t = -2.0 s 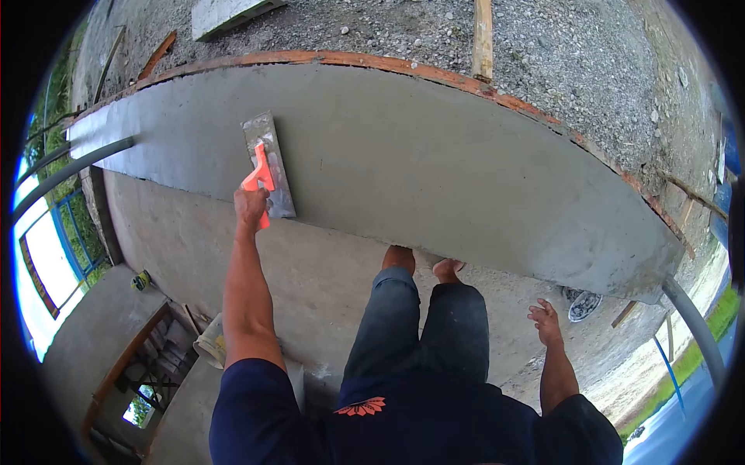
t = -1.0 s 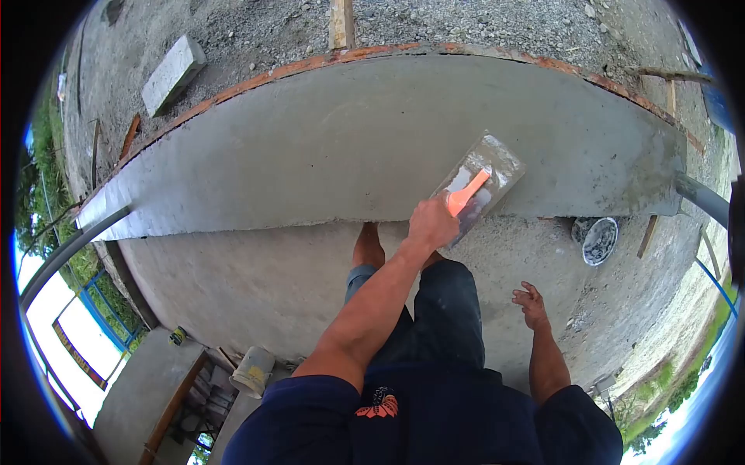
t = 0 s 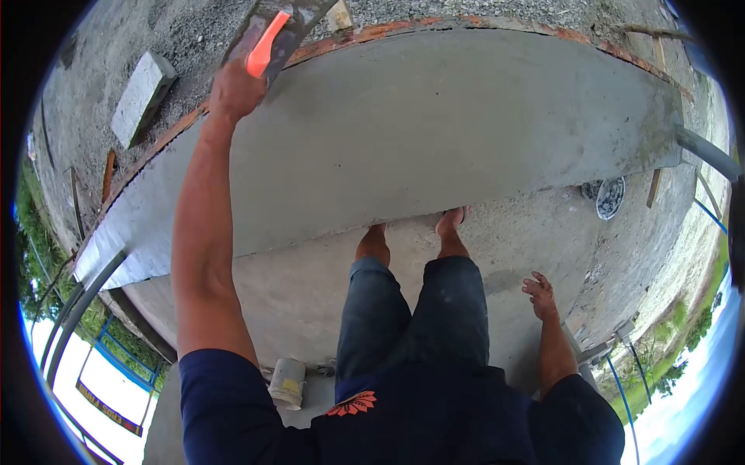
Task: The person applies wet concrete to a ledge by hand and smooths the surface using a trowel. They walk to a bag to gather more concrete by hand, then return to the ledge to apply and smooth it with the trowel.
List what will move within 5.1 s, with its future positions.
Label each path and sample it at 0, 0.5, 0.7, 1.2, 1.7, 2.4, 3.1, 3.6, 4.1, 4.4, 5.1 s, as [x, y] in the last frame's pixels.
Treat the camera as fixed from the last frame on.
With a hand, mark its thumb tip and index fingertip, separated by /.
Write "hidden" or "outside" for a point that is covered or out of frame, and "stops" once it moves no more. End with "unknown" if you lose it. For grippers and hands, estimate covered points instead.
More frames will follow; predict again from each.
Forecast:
steel trowel with orange handle: [270, 37] [341, 203] [328, 92] [217, 161] [433, 185] [468, 213] [438, 210] [447, 120] [445, 90] [452, 71] [376, 74]
left hand: [263, 82]/[260, 73] [312, 213]/[317, 203] [292, 114]/[296, 98] [212, 179]/[210, 172] [390, 213]/[386, 199] [441, 238]/[435, 229] [398, 234]/[393, 225] [429, 145]/[422, 142] [414, 94]/[410, 82] [426, 77]/[423, 70] [365, 104]/[368, 103]
right hand: [529, 285]/[531, 274] [499, 289]/[503, 279] [502, 290]/[506, 280] [496, 292]/[499, 279] [519, 287]/[520, 272] [524, 291]/[525, 278] [527, 286]/[529, 272] [519, 291]/[519, 277] [542, 294]/[543, 283] [528, 289]/[527, 278] [537, 292]/[535, 283]

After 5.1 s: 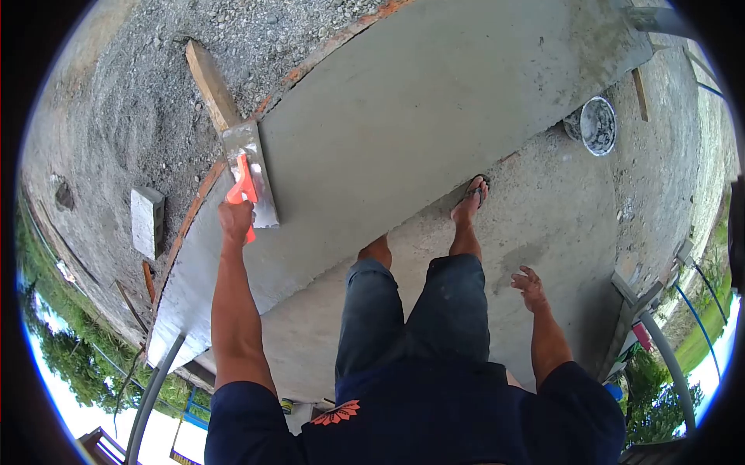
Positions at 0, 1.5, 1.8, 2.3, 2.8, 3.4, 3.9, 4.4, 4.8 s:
steel trowel with orange handle: [249, 178] [369, 202] [448, 127] [583, 82] [365, 106] [463, 35] [510, 82] [424, 95] [534, 95]
left hand: [253, 204]/[255, 202] [384, 222]/[381, 217] [460, 155]/[456, 153] [582, 103]/[571, 98] [378, 126]/[378, 132] [478, 52]/[476, 52] [519, 107]/[509, 104] [440, 121]/[437, 123] [556, 128]/[542, 124]
right hand: [517, 281]/[520, 268] [595, 223]/[592, 209] [605, 207]/[599, 196] [636, 199]/[631, 191] [626, 189]/[621, 182] [632, 188]/[626, 180] [632, 192]/[625, 184] [624, 158]/[617, 149] [630, 162]/[623, 153]

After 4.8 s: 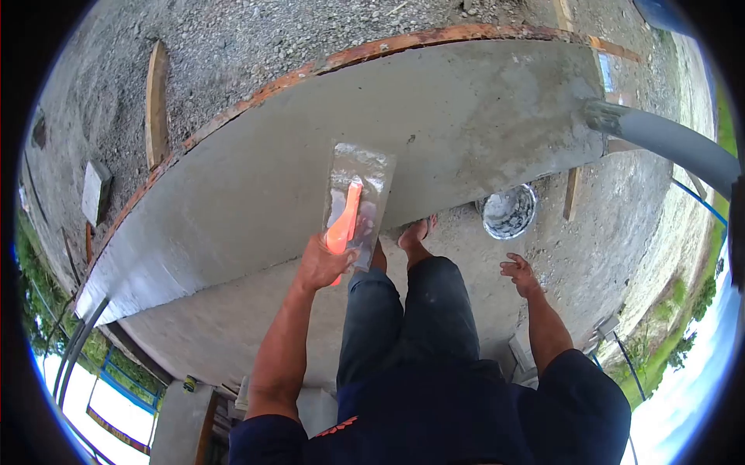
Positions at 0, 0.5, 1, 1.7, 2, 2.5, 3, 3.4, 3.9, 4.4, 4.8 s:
steel trowel with orange handle: [355, 209] [426, 69] [465, 85] [550, 168] [576, 199] [592, 157] [601, 158] [601, 164] [557, 196] [547, 183] [586, 128]
left hand: [360, 249]/[356, 238] [388, 86]/[391, 73] [449, 101]/[445, 97] [537, 188]/[532, 185] [571, 215]/[566, 203] [589, 154]/[586, 143] [597, 160]/[592, 151] [596, 163]/[592, 157] [558, 181]/[555, 174] [540, 180]/[536, 169] [584, 155]/[578, 138]
right hand: [505, 269]/[506, 255] [494, 306]/[493, 294] [506, 291]/[504, 280] [521, 289]/[516, 281] [526, 293]/[523, 284] [524, 290]/[522, 280] [511, 298]/[509, 290] [514, 298]/[511, 291] [512, 299]/[508, 291] [515, 293]/[512, 284] [531, 294]/[530, 281]

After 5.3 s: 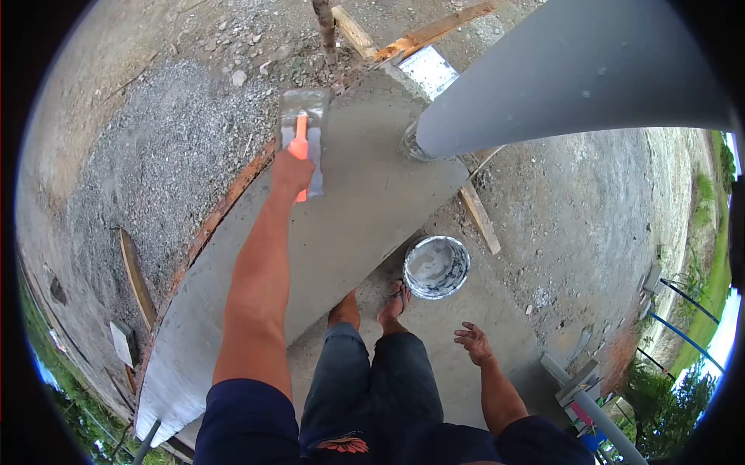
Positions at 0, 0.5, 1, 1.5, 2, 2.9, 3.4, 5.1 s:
steel trowel with orange handle: [303, 142] [390, 97] [368, 94] [248, 196] [374, 159] [208, 245] [382, 289] outside
left hand: [311, 165]/[307, 157] [384, 122]/[381, 113] [368, 114]/[363, 104] [274, 216]/[266, 206] [389, 185]/[371, 170] [208, 265]/[205, 257] [369, 309]/[365, 291] outside
right hand: [461, 342]/[462, 326] [464, 323]/[466, 307] [464, 336]/[463, 324] [458, 324]/[459, 308] [456, 338]/[458, 322] [458, 325]/[461, 311] [483, 342]/[482, 322] outside/[296, 464]

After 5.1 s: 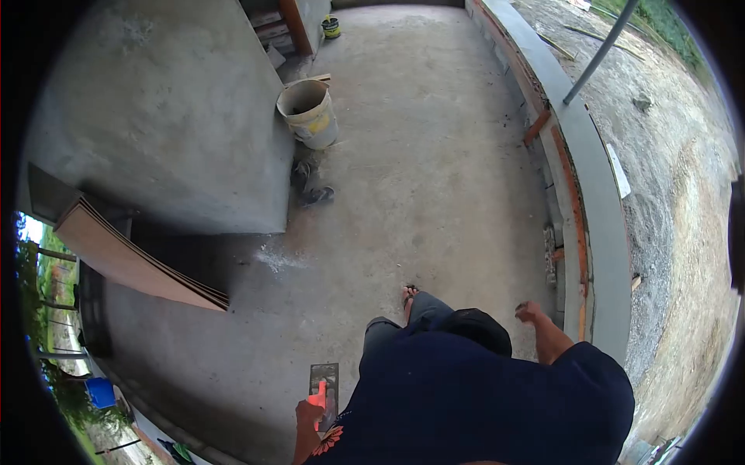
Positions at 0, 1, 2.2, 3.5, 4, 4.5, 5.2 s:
steel trowel with orange handle: [322, 398] [275, 136] [294, 49] [289, 34] [339, 22] [410, 10] [449, 29]
handful of gray cement: hidden hidden hidden [260, 50] [243, 31] [287, 47] [396, 89]
left hand: [320, 410]/[311, 409] [268, 139]/[264, 142] [294, 49]/[293, 51] [292, 28]/[293, 30] [344, 14]/[346, 16] [410, 3]/[415, 6] [443, 22]/[446, 23]
right hand: [518, 318]/[515, 315] [448, 108]/[451, 112] [266, 29]/[265, 30] [258, 51]/[258, 53] [244, 32]/[242, 33] [280, 48]/[282, 47] [396, 90]/[389, 91]

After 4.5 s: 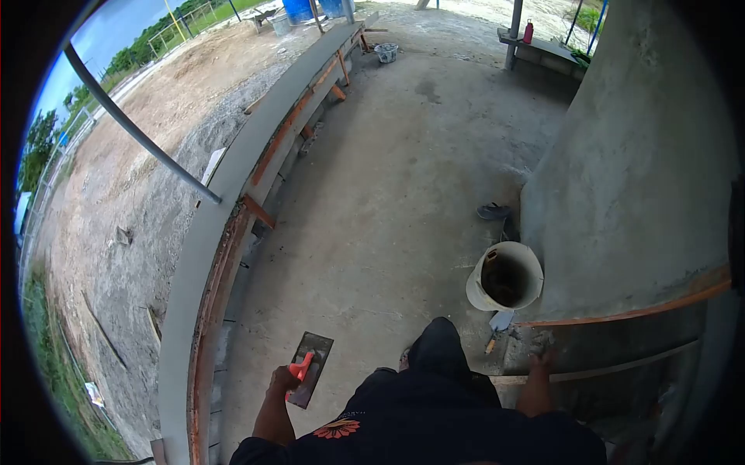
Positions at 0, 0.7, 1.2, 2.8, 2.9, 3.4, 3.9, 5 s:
steel trowel with orange handle: [306, 370] [279, 283] [263, 149] hidden hidden hidden [340, 36] [332, 42]
handful of gray cement: [539, 342] [414, 122] [407, 82] [333, 34] [333, 31] [323, 36] [333, 32] [347, 41]
left hand: [298, 384]/[293, 377] [280, 292]/[276, 296] [258, 154]/[254, 156] unknown
right hand: [551, 339]/[548, 339] [415, 112]/[420, 120] [412, 75]/[412, 80] [331, 33]/[334, 36] [330, 31]/[333, 33] [322, 35]/[324, 37] [332, 31]/[335, 32] [347, 39]/[347, 40]

